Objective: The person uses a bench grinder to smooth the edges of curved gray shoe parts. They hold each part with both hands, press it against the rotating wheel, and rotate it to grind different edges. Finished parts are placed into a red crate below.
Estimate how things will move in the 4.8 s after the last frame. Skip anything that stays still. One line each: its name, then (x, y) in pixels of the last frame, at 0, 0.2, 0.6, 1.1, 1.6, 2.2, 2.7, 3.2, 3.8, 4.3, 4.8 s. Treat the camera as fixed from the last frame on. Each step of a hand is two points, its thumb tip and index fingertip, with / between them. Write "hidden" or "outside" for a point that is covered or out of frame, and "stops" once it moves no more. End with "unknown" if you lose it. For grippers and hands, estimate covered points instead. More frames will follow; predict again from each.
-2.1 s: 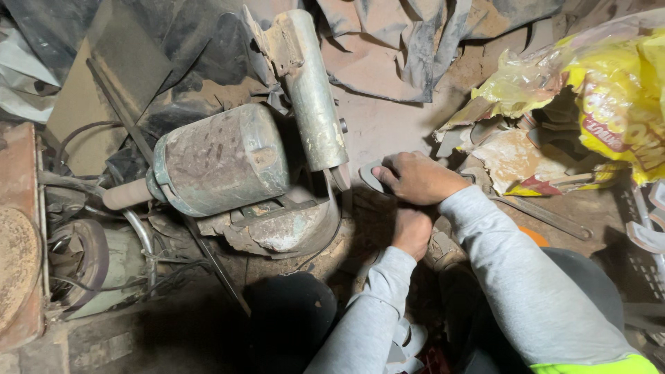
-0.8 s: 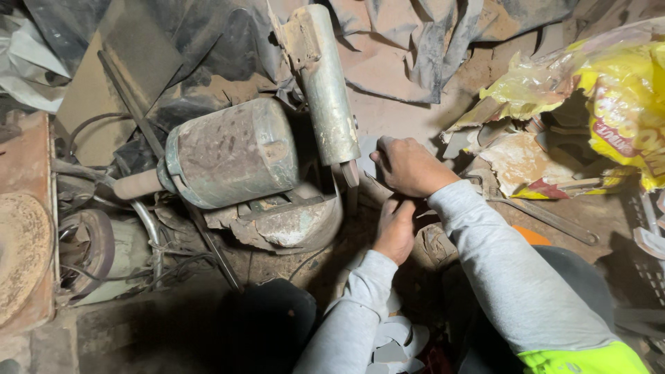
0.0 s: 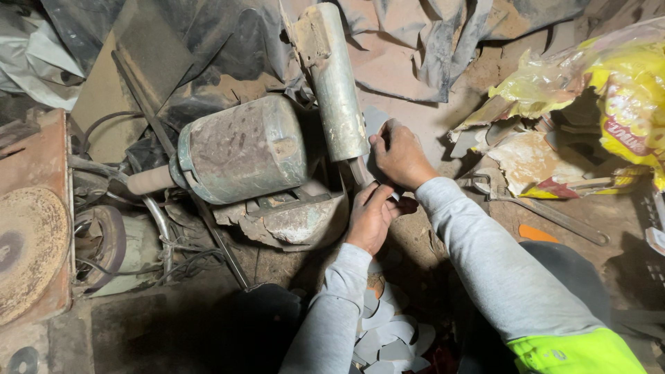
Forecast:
curved gray shoe part with orange stripe: (373, 156) (373, 158) (378, 163) (395, 173) (382, 170) (380, 169) (413, 192) (394, 198) (406, 187) (388, 190) (396, 186)
left hand: (389, 188)/(386, 190) (389, 194)/(387, 196) (428, 206)/(430, 217) (402, 209)/(402, 208) (399, 183)/(407, 185) (421, 192)/(427, 193) (444, 212)/(442, 214) (408, 249)/(422, 250) (412, 228)/(413, 224) (390, 217)/(382, 207) (403, 223)/(391, 197)
right hand: (374, 138)/(383, 137) (374, 142)/(383, 144) (380, 160)/(389, 155) (403, 160)/(409, 166) (375, 146)/(384, 151) (382, 161)/(391, 162) (429, 204)/(423, 202) (424, 201)/(411, 189) (418, 163)/(400, 151) (403, 161)/(392, 158) (399, 177)/(392, 146)

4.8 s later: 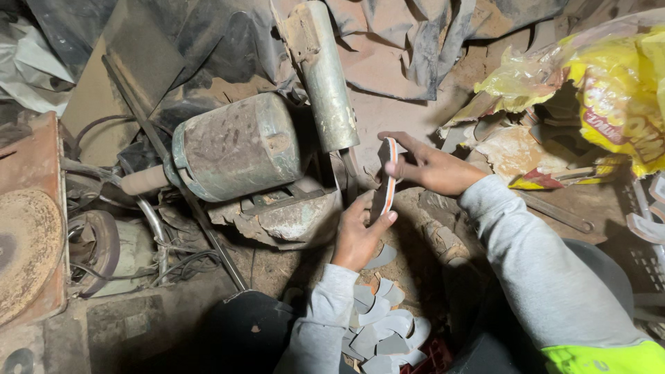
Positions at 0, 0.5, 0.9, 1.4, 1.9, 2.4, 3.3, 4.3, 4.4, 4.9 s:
curved gray shoe part with orange stripe: (388, 179) (369, 166) (364, 172) (363, 173) (367, 168) (363, 174) (364, 175) (366, 193) (370, 199) (365, 185)
left hand: (395, 215)/(384, 191) (379, 195)/(371, 179) (369, 185)/(373, 181) (368, 181)/(373, 176) (373, 189)/(373, 179) (367, 182)/(374, 178) (370, 189)/(374, 178) (375, 219)/(373, 205) (379, 227)/(367, 205) (373, 202)/(375, 193)
right hand: (389, 169)/(383, 141) (377, 167)/(369, 154) (367, 161)/(365, 148) (364, 157)/(363, 146) (372, 164)/(371, 155) (363, 156)/(365, 147) (366, 162)/(366, 152) (368, 189)/(370, 180) (378, 204)/(380, 188) (367, 173)/(370, 165)

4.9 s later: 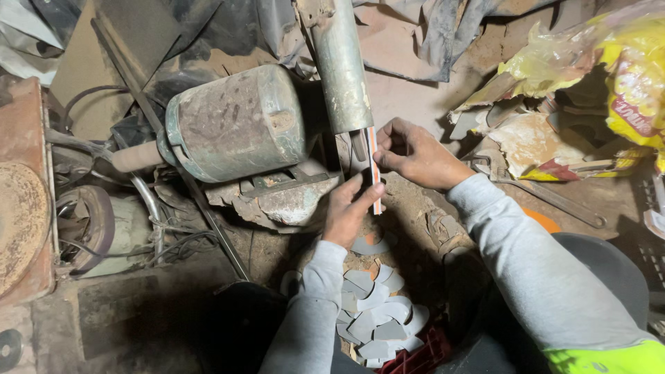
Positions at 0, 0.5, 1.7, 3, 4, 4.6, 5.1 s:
curved gray shoe part with orange stripe: (373, 168) (373, 172) (374, 171) (392, 182) (373, 168) (378, 158) (372, 167)
left hand: (381, 187)/(383, 178) (379, 190)/(384, 179) (387, 215)/(380, 187) (388, 219)/(379, 185) (377, 182)/(378, 158) (383, 190)/(376, 162) (377, 188)/(378, 164)
right hand: (376, 155)/(379, 147) (373, 161)/(377, 151) (386, 186)/(387, 171) (408, 186)/(388, 136) (379, 154)/(377, 138) (380, 158)/(383, 134) (376, 161)/(378, 142)

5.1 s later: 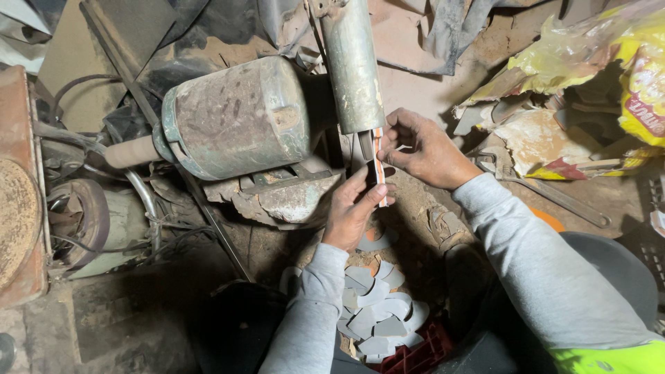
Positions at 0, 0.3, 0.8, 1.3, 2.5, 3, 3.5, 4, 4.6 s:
curved gray shoe part with orange stripe: (377, 164) (379, 181) (386, 161) (379, 172) (380, 178) (383, 180) (383, 189) (385, 160) (379, 165)
left hand: (383, 186)/(383, 160) (386, 215)/(385, 191) (393, 198)/(386, 167) (386, 198)/(388, 175) (386, 207)/(393, 195) (394, 214)/(385, 186) (394, 226)/(384, 196) (393, 200)/(381, 169) (384, 183)/(388, 162)
right hand: (382, 158)/(385, 137) (386, 182)/(384, 167) (391, 160)/(395, 147) (383, 162)/(384, 150) (387, 171)/(383, 161) (387, 174)/(389, 160) (392, 195)/(390, 169) (391, 163)/(397, 139) (386, 148)/(389, 126)

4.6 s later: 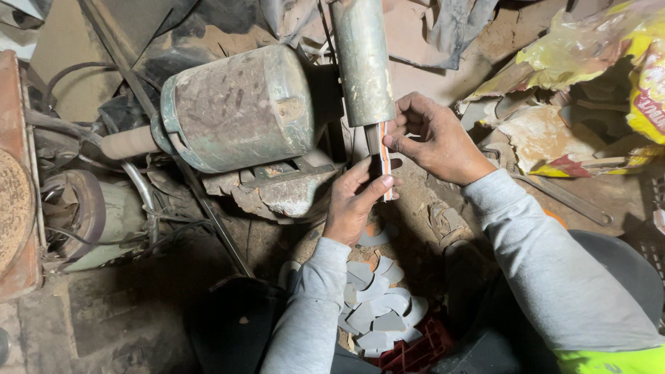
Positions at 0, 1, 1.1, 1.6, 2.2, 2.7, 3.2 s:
curved gray shoe part with orange stripe: (383, 158) (383, 166) (383, 171) (376, 189) (378, 189) (386, 165) (381, 168)
left hand: (388, 176)/(392, 155) (388, 191)/(392, 173) (390, 197)/(394, 183) (378, 224)/(354, 196) (383, 223)/(359, 192) (392, 200)/(387, 170) (387, 196)/(387, 167)
right hand: (390, 141)/(394, 118) (387, 156)/(389, 140) (390, 164)/(390, 149) (406, 207)/(403, 195) (405, 204)/(399, 186) (387, 163)/(391, 155) (384, 157)/(389, 147)

